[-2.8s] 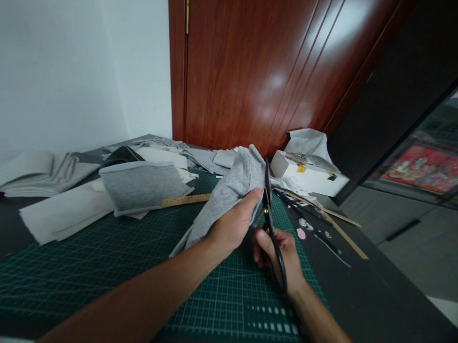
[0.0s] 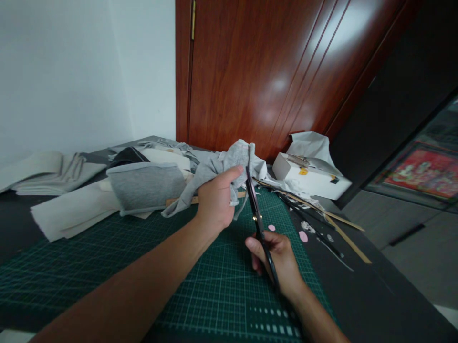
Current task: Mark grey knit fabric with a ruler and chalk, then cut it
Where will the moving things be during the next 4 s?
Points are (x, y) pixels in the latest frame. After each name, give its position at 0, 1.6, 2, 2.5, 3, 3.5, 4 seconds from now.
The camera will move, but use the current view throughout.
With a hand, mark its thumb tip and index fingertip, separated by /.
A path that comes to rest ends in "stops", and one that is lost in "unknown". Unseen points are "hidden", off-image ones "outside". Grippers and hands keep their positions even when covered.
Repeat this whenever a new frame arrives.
grey knit fabric piece: (217, 170) (225, 190) stops
black tailor's scissors: (258, 223) (265, 221) stops
left hand: (248, 166)/(237, 166) (257, 178)/(253, 182) (256, 181)/(254, 184) (259, 183)/(259, 188) (260, 184)/(261, 189) stops
right hand: (244, 238)/(251, 253) (250, 235)/(250, 250) (250, 236)/(251, 251) (251, 234)/(250, 246) (253, 232)/(251, 248) stops

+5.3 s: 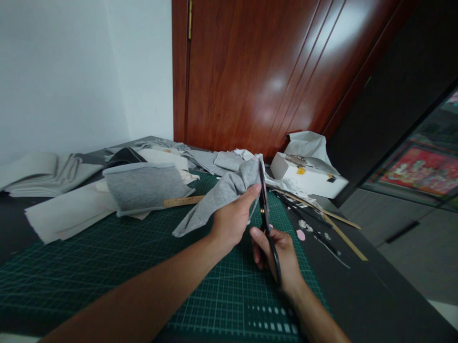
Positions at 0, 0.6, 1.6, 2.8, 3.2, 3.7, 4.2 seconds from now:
grey knit fabric piece: (224, 191) (225, 191) (229, 194) (228, 193) (228, 194) (232, 199) (236, 202)
black tailor's scissors: (266, 217) (265, 217) (269, 217) (269, 217) (269, 217) (271, 219) (275, 220)
left hand: (257, 186)/(258, 187) (258, 187)/(260, 193) (261, 192)/(263, 205) (260, 190)/(260, 204) (259, 190)/(259, 203) (265, 198)/(265, 224) (268, 202)/(268, 233)
right hand: (250, 228)/(254, 248) (249, 228)/(255, 248) (252, 226)/(256, 245) (252, 225)/(258, 246) (252, 225)/(255, 244) (253, 225)/(252, 241) (259, 223)/(257, 245)

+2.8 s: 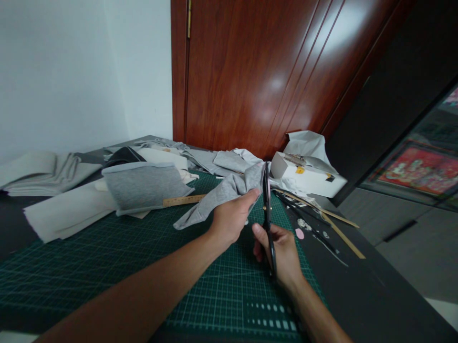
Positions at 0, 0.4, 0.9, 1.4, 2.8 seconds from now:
grey knit fabric piece: (227, 191) (227, 193) (231, 198) (235, 201) hidden
left hand: (259, 189)/(259, 203) (257, 189)/(258, 202) (264, 197)/(263, 223) (267, 201)/(267, 232) unknown

